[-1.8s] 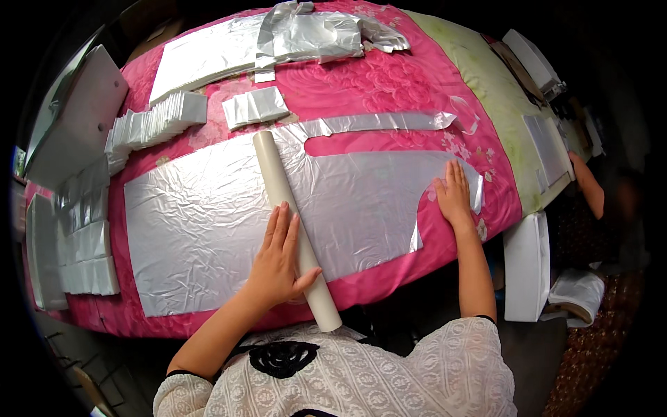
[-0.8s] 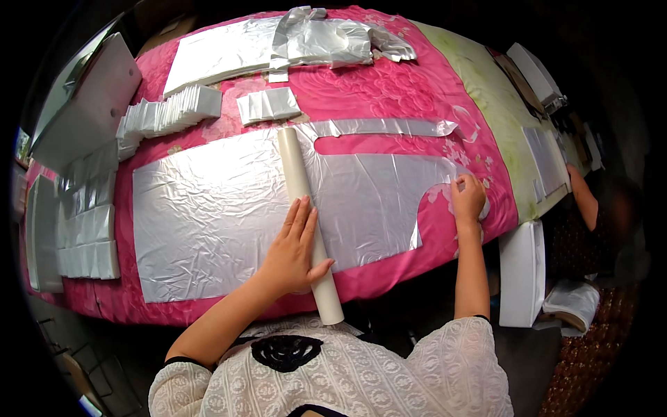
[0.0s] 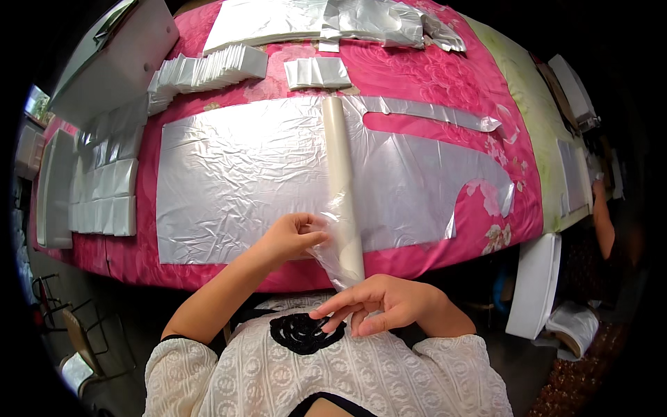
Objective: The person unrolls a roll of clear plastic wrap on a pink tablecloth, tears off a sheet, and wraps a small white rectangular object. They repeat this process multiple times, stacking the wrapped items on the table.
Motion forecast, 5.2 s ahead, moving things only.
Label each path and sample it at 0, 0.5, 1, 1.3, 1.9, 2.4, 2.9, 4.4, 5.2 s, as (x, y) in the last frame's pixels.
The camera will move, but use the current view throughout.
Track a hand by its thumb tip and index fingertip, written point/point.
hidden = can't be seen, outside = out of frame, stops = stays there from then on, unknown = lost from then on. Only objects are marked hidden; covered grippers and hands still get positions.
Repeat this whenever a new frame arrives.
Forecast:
cream plastic tube roller: (343, 195) (343, 195) (343, 195) (338, 200) (353, 200) (352, 201) (350, 199) (338, 198) (177, 212)
thin translucent plastic apron sheet: (279, 182) (278, 184) (282, 186) (267, 183) (256, 187) (259, 185) (265, 181) (231, 186) (186, 185)
left hand: (325, 235)/(327, 226) (341, 233)/(337, 225) (321, 221)/(315, 226) (274, 212)/(269, 218) (172, 183)/(173, 169) (336, 213)/(331, 176) (334, 214)/(331, 177) (285, 228)/(264, 177) (200, 292)/(170, 271)
right hand: (347, 316)/(321, 293) (364, 240)/(367, 236) (487, 209)/(486, 210) (343, 291)/(357, 292) (359, 297)/(368, 290) (360, 285)/(374, 283) (409, 79)/(389, 81) (334, 234)/(320, 196) (160, 246)/(145, 224)

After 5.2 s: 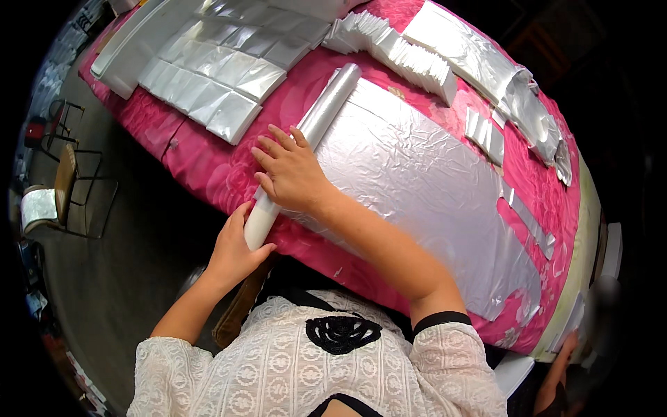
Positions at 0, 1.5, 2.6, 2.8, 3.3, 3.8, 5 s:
cream plastic tube roller: (295, 153) (356, 234) (356, 294) (379, 251) (411, 236) (418, 225) (456, 174)
thin translucent plastic apron sheet: (311, 132) (395, 213) (437, 203) (410, 207) (421, 204) (405, 201) (408, 218)
left hand: (269, 245)/(248, 204) (328, 278)/(326, 281) (278, 307)/(293, 286) (349, 248)/(366, 224) (366, 304)/(394, 263) (367, 311)/(392, 281) (363, 253)/(400, 230)
right hand: (261, 175)/(259, 142) (446, 154)/(447, 150) (501, 169)/(497, 173) (465, 157)/(462, 160) (464, 148)/(462, 146) (418, 233)/(420, 207) (407, 252)/(406, 236)

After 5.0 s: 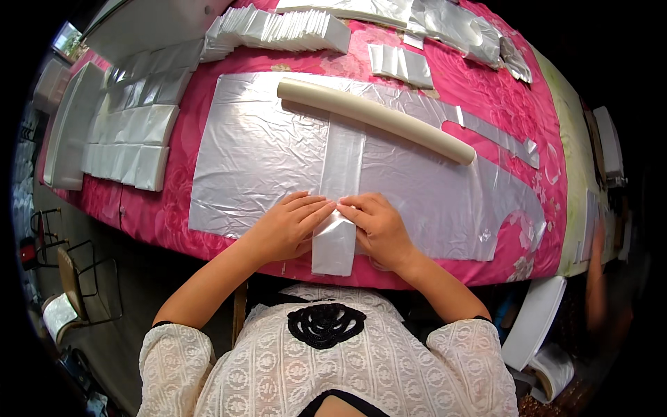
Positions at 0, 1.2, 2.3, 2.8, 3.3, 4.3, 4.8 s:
thin translucent plastic apron sheet: (340, 188) (345, 163) (342, 190) (345, 189) (343, 190) (270, 277) (415, 74)
left hand: (311, 240)/(333, 204) (326, 207)/(332, 189) (322, 194)/(306, 157) (368, 221)/(346, 164) (365, 224)/(343, 162) (271, 278)/(271, 270) (308, 210)/(313, 176)
right hand: (353, 222)/(343, 207) (362, 188)/(355, 160) (355, 193)/(359, 206) (357, 191)/(362, 207) (360, 212)/(371, 201) (281, 267)/(275, 254) (423, 76)/(427, 78)

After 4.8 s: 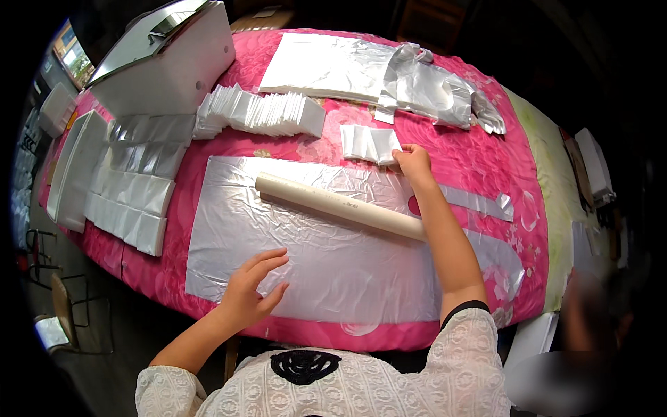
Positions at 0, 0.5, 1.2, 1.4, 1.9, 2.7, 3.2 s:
small stack of folded white plastic packets: (366, 144) (365, 145) (358, 169) (319, 247) (320, 247) (314, 265) (172, 173)
left hand: (284, 287)/(287, 260) (349, 142)/(332, 137) (349, 183)/(350, 167) (334, 265)/(309, 223) (320, 257)/(314, 232) (300, 275)/(296, 254) (172, 187)/(175, 182)
right hand: (393, 148)/(398, 148) (383, 151)/(397, 151) (361, 189)/(383, 146) (327, 261)/(347, 209) (335, 259)/(330, 217) (328, 264)/(326, 253) (294, 273)/(291, 254)

